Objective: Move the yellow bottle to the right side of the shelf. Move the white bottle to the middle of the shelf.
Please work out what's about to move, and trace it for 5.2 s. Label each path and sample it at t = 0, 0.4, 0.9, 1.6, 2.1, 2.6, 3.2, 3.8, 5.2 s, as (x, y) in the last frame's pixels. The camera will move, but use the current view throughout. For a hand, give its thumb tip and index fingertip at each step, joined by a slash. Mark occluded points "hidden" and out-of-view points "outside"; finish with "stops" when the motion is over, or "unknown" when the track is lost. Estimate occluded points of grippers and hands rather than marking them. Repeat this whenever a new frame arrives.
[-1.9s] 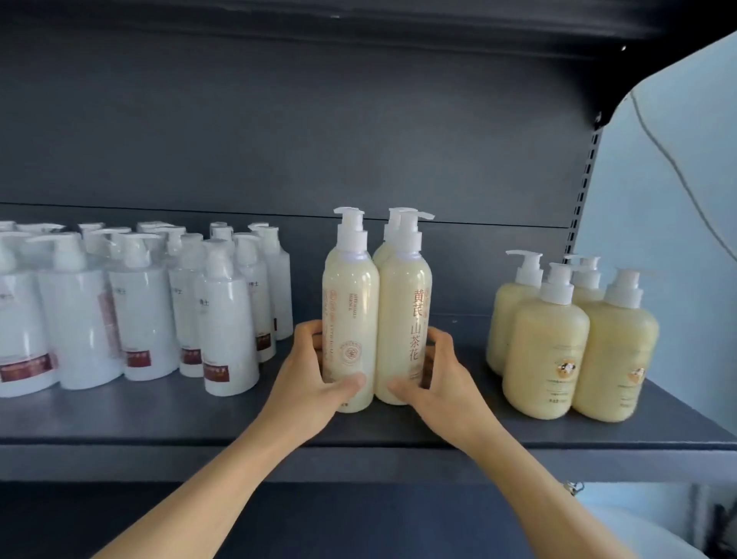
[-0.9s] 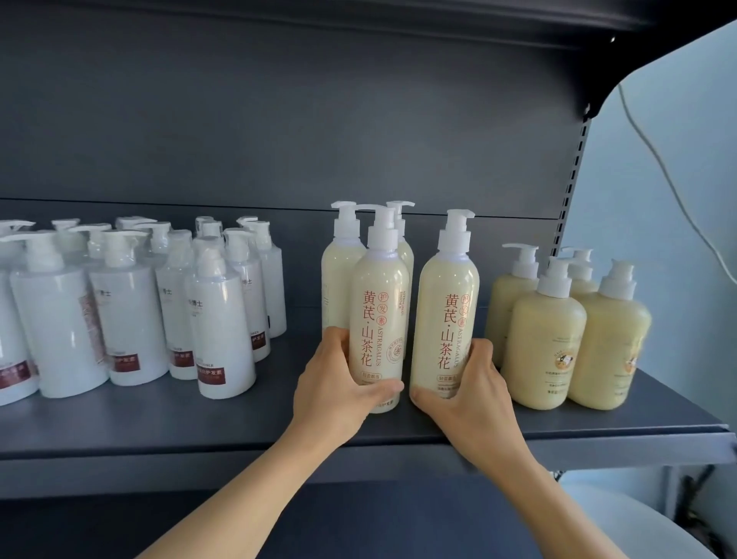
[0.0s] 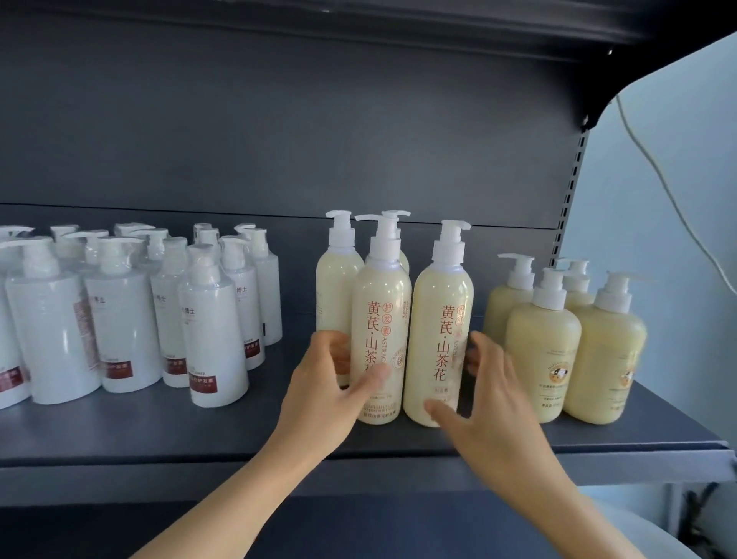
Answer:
tall pale yellow pump bottle: (335, 290) (339, 312) (341, 312) (348, 299) (352, 292) (368, 279) (382, 276) (382, 278) hidden
tall pale yellow pump bottle: (401, 265) (401, 265) (404, 260) (419, 257) (422, 256) (427, 249) (422, 257) (422, 261) (422, 263)
left hand: (390, 363)/(355, 336) (340, 324)/(326, 272) (346, 321)/(346, 273) (372, 198)/(367, 202) (374, 213)/(376, 223) (385, 219)/(382, 227) (400, 223)/(392, 229) (402, 221)/(391, 232) (405, 395)/(365, 351)
right hand: (425, 394)/(460, 328) (434, 177)/(415, 165) (400, 221)/(399, 231) (415, 222)/(431, 231) (425, 229)/(425, 231) (419, 222)/(427, 230) (429, 225)/(431, 237) (429, 224)/(430, 239) (410, 390)/(446, 360)

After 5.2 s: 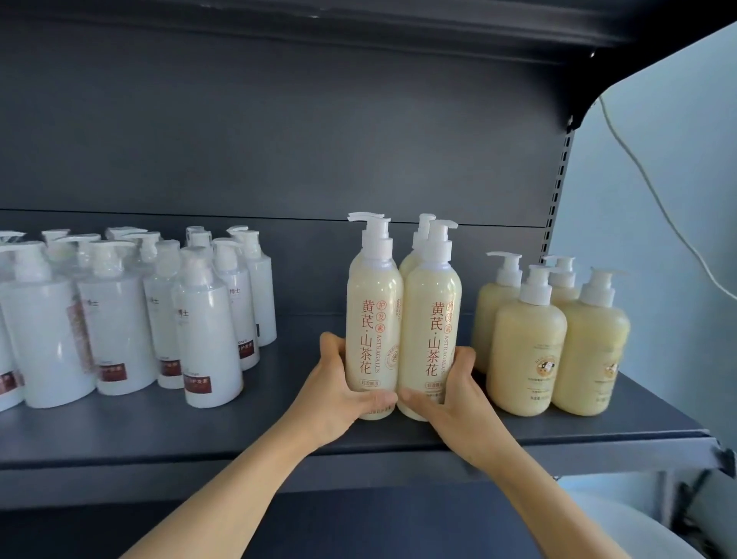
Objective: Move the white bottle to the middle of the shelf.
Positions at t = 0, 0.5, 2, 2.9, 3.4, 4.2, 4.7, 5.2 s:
tall pale yellow pump bottle: (374, 326) (374, 326) (359, 332) stops
tall pale yellow pump bottle: (430, 331) (428, 327) (375, 326) stops
white pump bottle with red label: (208, 338) (208, 338) (227, 340) (266, 347) (253, 351) stops
white pump bottle with red label: (164, 323) (164, 323) (174, 321) (186, 348) stops
left hand: (397, 392)/(357, 350) (385, 383)/(357, 349) (157, 242)/(191, 229) (191, 271)/(194, 263) (189, 280)/(188, 275) (172, 230)/(194, 221) (172, 224)/(198, 223) (195, 384)/(174, 300)
right hand: (401, 386)/(437, 357) (401, 396)/(435, 357) (203, 335)/(241, 305) (242, 341)/(270, 294) (225, 348)/(251, 298) (215, 233)/(208, 226) (205, 208)/(202, 196) (225, 390)/(263, 334)

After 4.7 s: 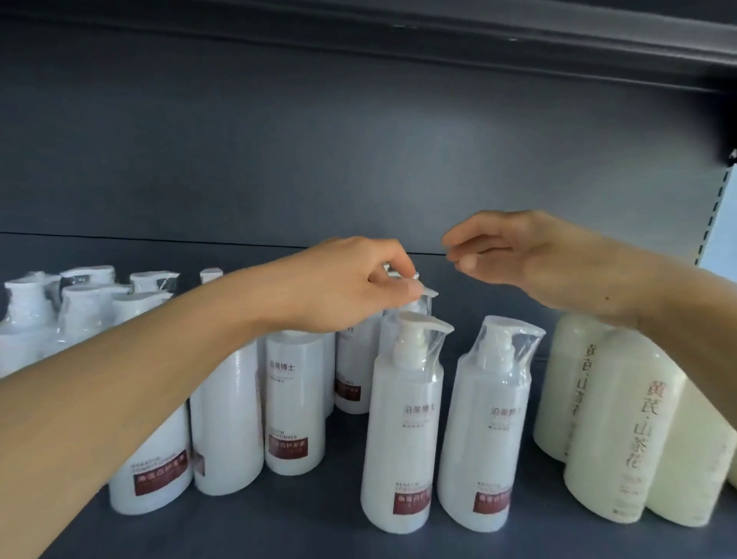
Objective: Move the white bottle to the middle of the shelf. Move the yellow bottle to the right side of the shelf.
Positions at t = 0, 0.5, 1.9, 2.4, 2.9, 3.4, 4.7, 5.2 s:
white pump bottle with red label: (485, 432) (483, 432) (337, 426) (297, 414) (243, 400) (241, 425) stops
white pump bottle with red label: (402, 432) (401, 428) (263, 427) (227, 420) (172, 407) (185, 482) stops
white pump bottle with red label: (404, 369) (404, 369) (404, 369) (404, 369) (404, 369) (404, 369) (457, 369) (461, 362)
white pump bottle with red label: hidden hidden hidden (395, 291) (395, 291) (395, 291) (406, 344) (411, 354)
left hand: (428, 284)/(423, 276) (433, 482)/(375, 364) (299, 495)/(242, 430) (268, 481)/(196, 409) (207, 464)/(143, 396) (177, 476)/(93, 373) (414, 281)/(422, 272) (419, 289)/(425, 296)
right hand: (452, 262)/(432, 244) (461, 487)/(485, 410) (315, 494)/(342, 417) (264, 495)/(287, 390) (204, 480)/(245, 374) (222, 494)/(265, 387) (454, 296)/(448, 294) (460, 297)/(452, 292)

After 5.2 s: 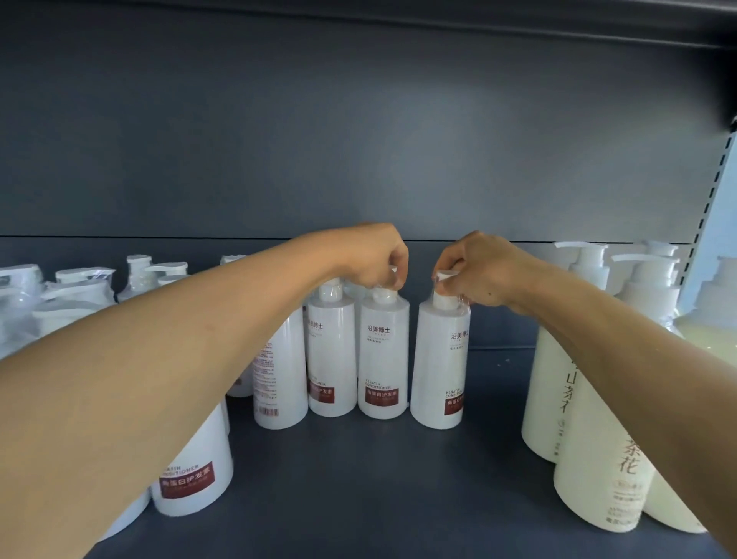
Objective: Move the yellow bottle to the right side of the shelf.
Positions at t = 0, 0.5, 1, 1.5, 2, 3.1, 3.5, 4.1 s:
white pump bottle with red label: (441, 357) (429, 353) (424, 351) stops
white pump bottle with red label: (383, 352) (375, 350) (370, 343) (377, 351) (362, 318) stops
white pump bottle with red label: (280, 367) (280, 367) (280, 367) (280, 367) (280, 367) (324, 401) (369, 403) (381, 397)
white pump bottle with red label: (332, 352) (332, 352) (332, 352) (332, 352) (332, 352) (414, 390) (440, 394) (455, 386)
left hand: (394, 279)/(400, 287) (382, 279)/(389, 288) (384, 277)/(391, 284) (390, 284)/(396, 288) (291, 278)/(282, 252) (333, 293)/(340, 295) (405, 304)/(391, 305) (403, 307)/(401, 285)
right hand: (438, 286)/(430, 281) (420, 277)/(425, 274) (421, 278)/(426, 274) (422, 273)/(433, 269) (352, 249)/(358, 240) (406, 299)/(390, 285) (433, 302)/(410, 292) (443, 299)/(434, 287)

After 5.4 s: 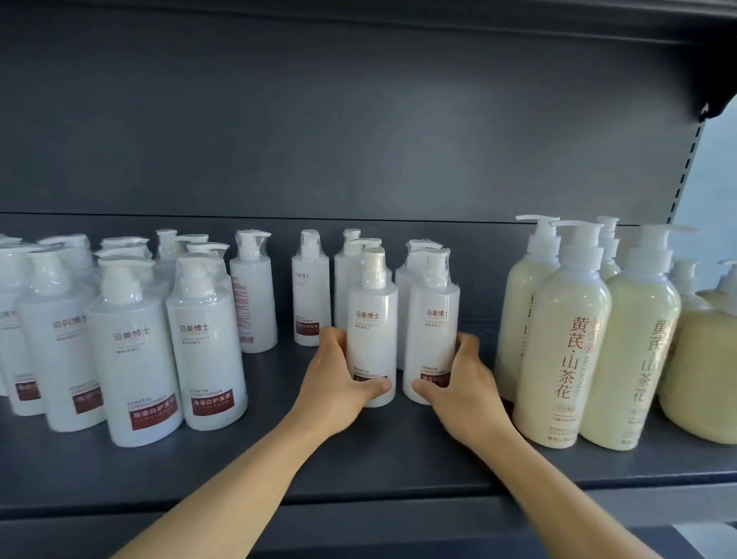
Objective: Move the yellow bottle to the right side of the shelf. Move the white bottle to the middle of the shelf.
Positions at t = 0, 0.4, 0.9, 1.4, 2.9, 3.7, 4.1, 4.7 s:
white pump bottle with red label: (431, 334) (426, 334) (410, 306) stops
white pump bottle with red label: (311, 294) (311, 294) (311, 294) (308, 294) (243, 382) (310, 380) (324, 372) (376, 366)
white pump bottle with red label: (346, 282) (346, 282) (346, 282) (347, 289) (332, 340) (413, 378) (424, 376) (447, 370)
left hand: (390, 377)/(356, 338) (395, 377)/(358, 340) (367, 334)/(338, 279) (292, 226)/(324, 229) (259, 280)/(259, 287) (340, 353)/(329, 271) (336, 445)/(310, 371) (405, 441)/(369, 376)
right hand: (411, 382)/(441, 342) (410, 381)/(440, 347) (431, 310)/(451, 251) (345, 218)/(354, 224) (349, 239)/(337, 246) (420, 333)/(423, 283) (398, 427)/(424, 370) (427, 433)/(451, 376)

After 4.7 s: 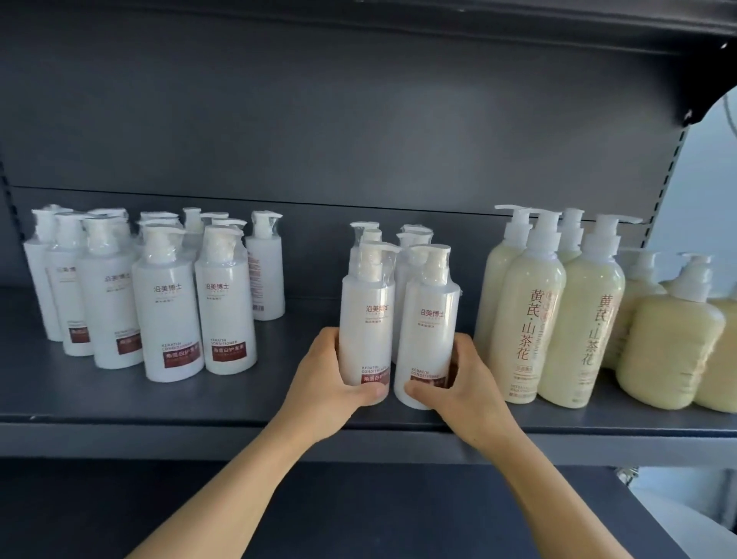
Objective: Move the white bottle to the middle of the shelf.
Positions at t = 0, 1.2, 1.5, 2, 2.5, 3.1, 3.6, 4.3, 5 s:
white pump bottle with red label: (226, 309) (226, 309) (226, 309) (226, 309) (226, 309) (226, 309) (223, 309) (314, 292) (322, 281)
white pump bottle with red label: (167, 313) (167, 313) (167, 313) (167, 313) (167, 313) (167, 313) (152, 311) (256, 301) (280, 281)
white pump bottle with red label: (427, 334) (424, 328) (421, 329) (420, 327) stops
left hand: (388, 388)/(361, 335) (389, 380)/(358, 333) (386, 378)/(356, 332) (384, 379)/(353, 331) (367, 376)/(336, 323) (162, 225)/(177, 199) (163, 231)/(189, 235) (266, 230)/(276, 231) (288, 226)/(297, 222)
right hand: (406, 383)/(430, 338) (406, 381)/(432, 335) (402, 379)/(430, 335) (401, 377)/(428, 333) (420, 377)/(457, 308) (231, 229)/(240, 205) (209, 232)/(216, 233) (303, 225)/(301, 228) (317, 223)/(316, 221)

